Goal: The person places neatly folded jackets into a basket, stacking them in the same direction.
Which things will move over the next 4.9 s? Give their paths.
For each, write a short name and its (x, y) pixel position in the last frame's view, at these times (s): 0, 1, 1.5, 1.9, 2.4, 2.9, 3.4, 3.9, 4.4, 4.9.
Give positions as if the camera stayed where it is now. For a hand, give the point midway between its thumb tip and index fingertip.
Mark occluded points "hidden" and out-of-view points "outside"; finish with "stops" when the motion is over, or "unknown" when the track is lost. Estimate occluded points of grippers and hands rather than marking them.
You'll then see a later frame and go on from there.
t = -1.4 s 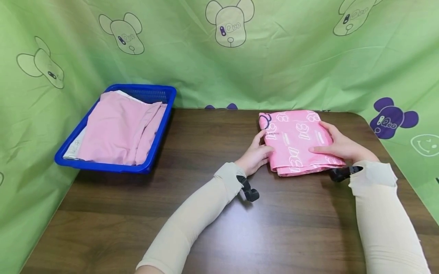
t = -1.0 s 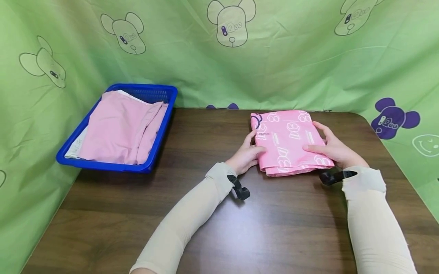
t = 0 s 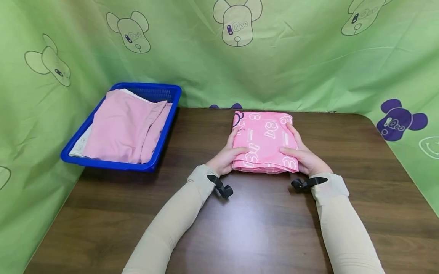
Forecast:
folded pink jacket with white prints: (264, 141) (255, 139) (252, 132) (246, 127) (235, 119) (219, 107) (196, 101) (170, 97) (147, 99) (132, 105)
left hand: (256, 138) (246, 135) (242, 127) (235, 122) (222, 111) (199, 100) (172, 97) (144, 96) (119, 99) (104, 105)
right hand: (295, 136) (286, 137) (284, 132) (279, 130) (273, 121) (256, 110) (236, 104) (210, 102) (190, 106) (174, 113)

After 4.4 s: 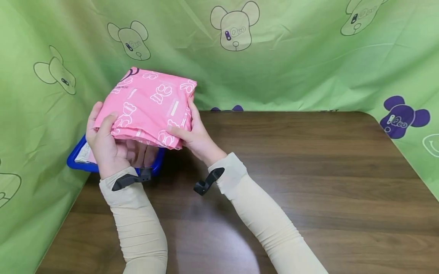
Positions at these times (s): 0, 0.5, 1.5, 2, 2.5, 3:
folded pink jacket with white prints: (148, 107) (134, 113) (128, 123) stops
left hand: (121, 107) (107, 114) (100, 125) (99, 130) stops
right hand: (190, 111) (175, 118) (168, 129) (167, 139) (161, 147) (162, 150)

